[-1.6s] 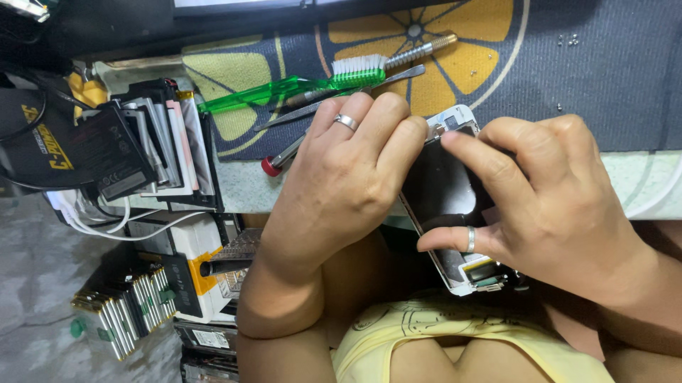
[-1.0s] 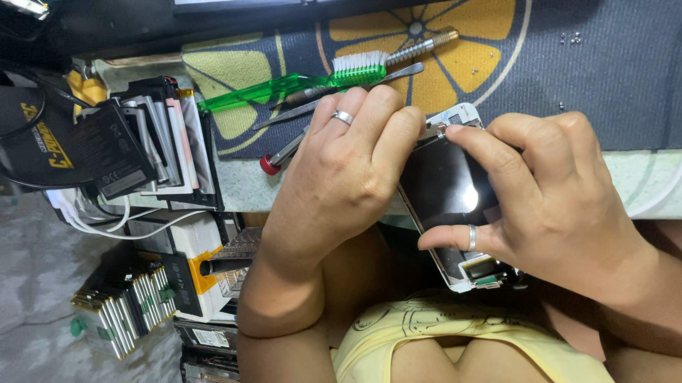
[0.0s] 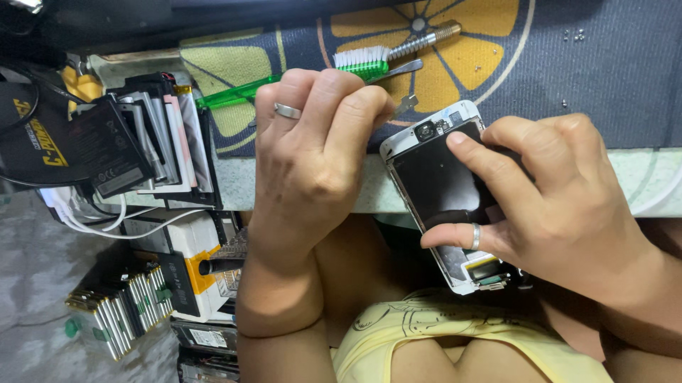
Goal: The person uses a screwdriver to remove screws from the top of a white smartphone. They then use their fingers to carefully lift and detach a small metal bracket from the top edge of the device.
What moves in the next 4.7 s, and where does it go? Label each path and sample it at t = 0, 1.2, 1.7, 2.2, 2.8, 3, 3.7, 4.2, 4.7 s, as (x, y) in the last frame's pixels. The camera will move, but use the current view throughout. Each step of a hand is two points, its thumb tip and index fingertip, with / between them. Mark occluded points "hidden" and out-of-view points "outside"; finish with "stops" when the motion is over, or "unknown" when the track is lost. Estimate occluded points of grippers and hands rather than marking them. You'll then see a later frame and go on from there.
small metal bracket: (406, 104) (438, 127) (441, 127) (439, 125) (428, 130) stops
left hand: (379, 118)/(383, 100) (418, 136)/(418, 121) (410, 148)/(424, 120) (414, 147)/(423, 118) (381, 160)/(391, 126) (387, 170)/(403, 129) (394, 170)/(404, 131) (390, 170)/(403, 129) (400, 163)/(404, 132)
right hand: (435, 233)/(461, 140) (434, 236)/(458, 142) (432, 236)/(458, 140) (432, 232)/(456, 146) (429, 226)/(458, 155) (429, 226)/(457, 153) (425, 227)/(432, 131) (425, 235)/(434, 132) (419, 233)/(435, 134)

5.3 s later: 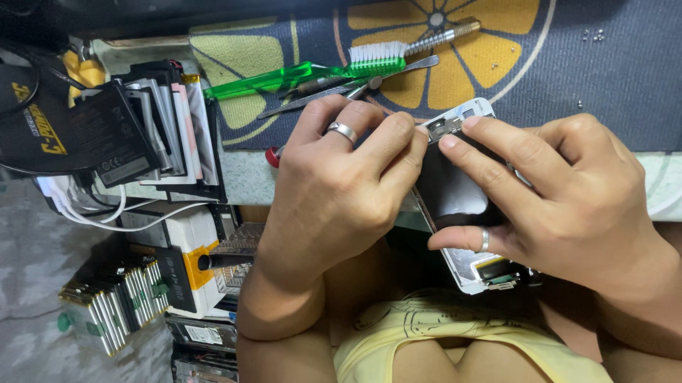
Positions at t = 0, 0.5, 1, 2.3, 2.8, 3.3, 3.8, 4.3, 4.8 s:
right hand: (434, 227)/(452, 138) (434, 228)/(456, 138) (429, 231)/(446, 131) (431, 232)/(445, 129) (433, 233)/(447, 133) (433, 232)/(445, 131) (436, 230)/(463, 145) stops

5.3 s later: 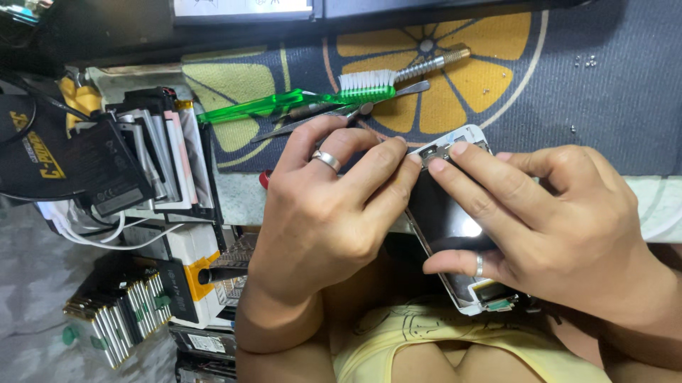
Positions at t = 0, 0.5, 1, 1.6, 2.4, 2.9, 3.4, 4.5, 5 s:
white smartphone screen assembly: (455, 219) (454, 220) (453, 228) (456, 227) (497, 237) (494, 235) (491, 231) (479, 232) (478, 232)
small metal bracket: (437, 154) (436, 154) (444, 153) (448, 159) (489, 158) (486, 164) (486, 162) stops
left hand: (402, 189)/(413, 154) (403, 188)/(414, 153) (400, 177)/(420, 142) (426, 169)/(415, 162) (465, 161)/(457, 151) (477, 174)/(468, 158) (469, 168)/(462, 156) (462, 165)/(451, 154) (462, 165)/(461, 152)
right hand: (427, 252)/(442, 161) (427, 248)/(440, 155) (428, 252)/(445, 160) (423, 246)/(449, 169) (511, 181)/(494, 153) (511, 162)/(494, 150) (523, 154)/(491, 149) (515, 155)/(489, 146) (506, 157)/(494, 144)

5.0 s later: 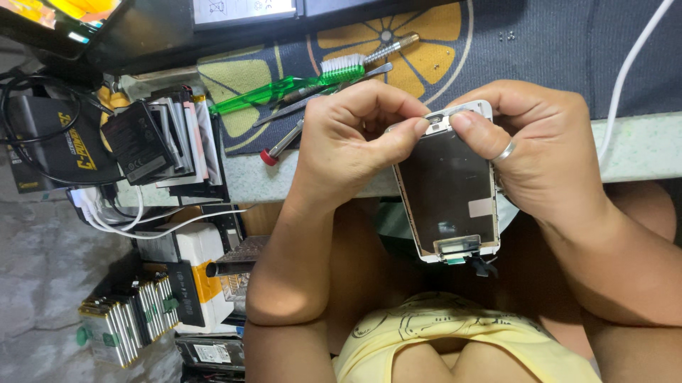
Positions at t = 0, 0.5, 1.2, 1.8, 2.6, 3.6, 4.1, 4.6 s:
small metal bracket: (438, 124) (446, 122) (441, 118) (426, 116) hidden (391, 101) (393, 107) (402, 111)
left hand: (422, 125)/(421, 117) (423, 126)/(419, 117) (420, 122)/(418, 97) (412, 123)/(420, 99) (401, 117)/(392, 107) (382, 117)/(378, 101) (390, 121)/(384, 100) (395, 120)/(392, 109)
right hand: (457, 120)/(449, 114) (476, 110)/(446, 111) (468, 126)/(444, 110) (447, 139)/(435, 115) (449, 133)/(434, 110) stops

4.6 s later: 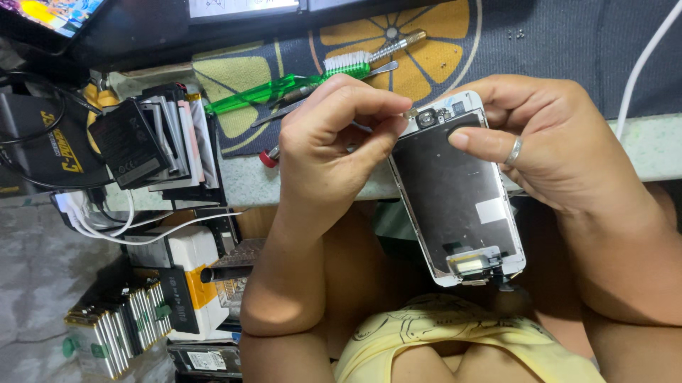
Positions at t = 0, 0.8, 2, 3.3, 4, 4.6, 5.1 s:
white smartphone screen assembly: (456, 189) (474, 195) (478, 183) (471, 180) stops
small metal bracket: (410, 113) (413, 119) (422, 104) (450, 110) (456, 116) (450, 119) (447, 121)
left hand: (402, 122)/(400, 111) (405, 127)/(406, 114) (413, 116)/(409, 99) (442, 118)/(438, 99) (428, 126)/(449, 112) (435, 121)/(444, 106) (431, 127)/(431, 120)

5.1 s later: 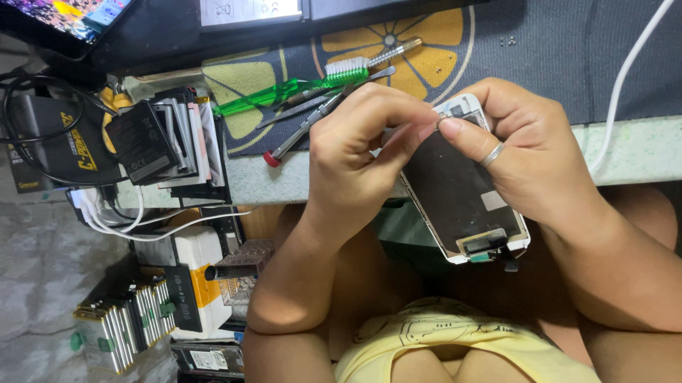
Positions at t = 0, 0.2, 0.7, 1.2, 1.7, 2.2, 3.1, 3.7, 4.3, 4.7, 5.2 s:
white smartphone screen assembly: (460, 180) (459, 182) (458, 182) (461, 188) (459, 189) (467, 190) (571, 162) (548, 162) (534, 176) (529, 181) (519, 213)
small metal bracket: (440, 121) (434, 124) (433, 127) (433, 137) (430, 136) (435, 142) (573, 81) (549, 88) (520, 117) (511, 127) hidden
silver screwdriver with red cap: (309, 124) (309, 124) (309, 124) (309, 124) (309, 124) (309, 124) (309, 124) (340, 98) (358, 106) (400, 110) (389, 104)
left hand: (425, 127)/(424, 119) (414, 118)/(410, 95) (419, 129)/(405, 95) (421, 137)/(408, 108) (413, 138)/(398, 84) (423, 142)/(409, 104) (280, 82)/(270, 84) (353, 115)/(335, 96) (342, 115)/(347, 101) (402, 120)/(399, 96) (353, 120)/(338, 100)
right hand: (452, 127)/(447, 120) (454, 122)/(456, 120) (454, 126)/(457, 121) (447, 133)/(446, 136) (448, 132)/(448, 135) (448, 142)/(449, 138) (578, 81)/(580, 90) (560, 94)/(544, 104) (533, 113)/(538, 119) (523, 130)/(529, 126) (497, 202)/(497, 190)

